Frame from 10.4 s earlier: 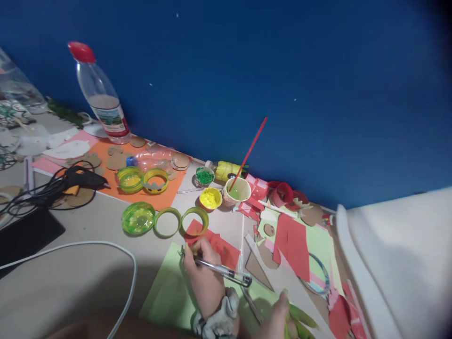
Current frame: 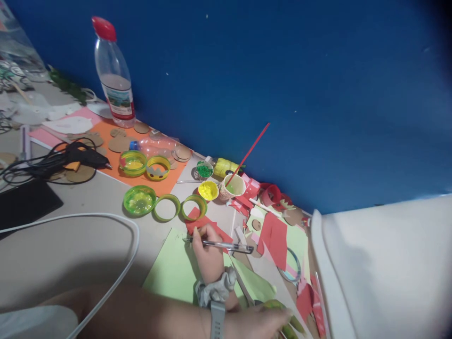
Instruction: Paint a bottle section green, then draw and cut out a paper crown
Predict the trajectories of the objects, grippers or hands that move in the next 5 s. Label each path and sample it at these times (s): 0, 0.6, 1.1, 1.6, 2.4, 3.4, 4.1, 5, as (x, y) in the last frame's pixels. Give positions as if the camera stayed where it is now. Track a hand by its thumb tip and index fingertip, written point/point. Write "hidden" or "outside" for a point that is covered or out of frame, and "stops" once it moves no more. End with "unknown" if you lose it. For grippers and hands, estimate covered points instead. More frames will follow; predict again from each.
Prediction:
black and clear pen: (223, 245) (225, 245) (222, 242) (220, 245) (219, 244) (212, 244) stops
left hand: (291, 303)/outside (292, 304)/(302, 338) (298, 306)/outside (296, 309)/outside (285, 312)/(300, 337) (295, 316)/outside (289, 316)/outside (298, 319)/outside
right hand: (193, 230)/(196, 221) (196, 229)/(199, 221) (194, 230)/(195, 225) (194, 232)/(196, 244) (194, 232)/(200, 245) (185, 238)/(190, 245) (189, 237)/(196, 247) (186, 237)/(191, 245)

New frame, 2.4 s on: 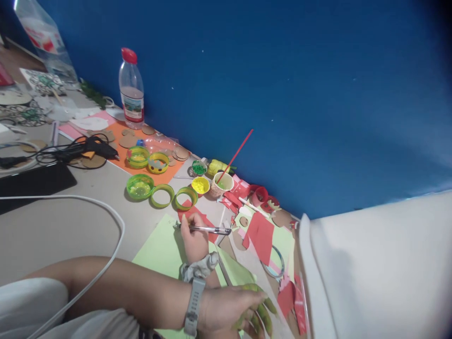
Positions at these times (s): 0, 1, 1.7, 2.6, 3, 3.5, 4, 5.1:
black and clear pen: (206, 229) (199, 229) (201, 228) (201, 229) (201, 227) (209, 224) (210, 221) (212, 221)
left hand: (260, 293)/(270, 312) (268, 295)/(273, 319) (264, 297)/(274, 321) (270, 298)/(276, 325) (267, 300)/(276, 323) (267, 302)/(278, 327) (265, 300)/(277, 327) (268, 300)/(274, 324)
right hand: (184, 216)/(188, 228) (175, 221)/(180, 228) (179, 220)/(185, 230) (176, 220)/(180, 228) (175, 221)/(180, 230) (187, 216)/(191, 230) (189, 217)/(192, 229) (193, 217)/(195, 229)

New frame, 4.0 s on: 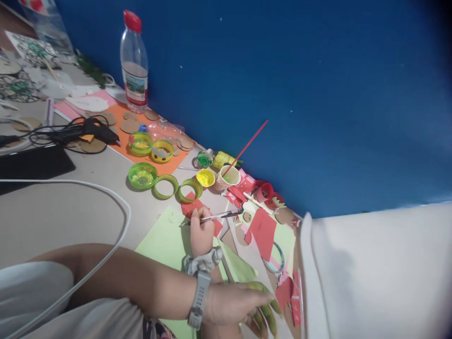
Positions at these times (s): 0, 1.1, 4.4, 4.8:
black and clear pen: (215, 216) (217, 216) hidden (220, 231)
left hand: (267, 296)/(278, 322) (270, 297)/(276, 320) (271, 272)/(277, 279) (275, 292)/(278, 295)

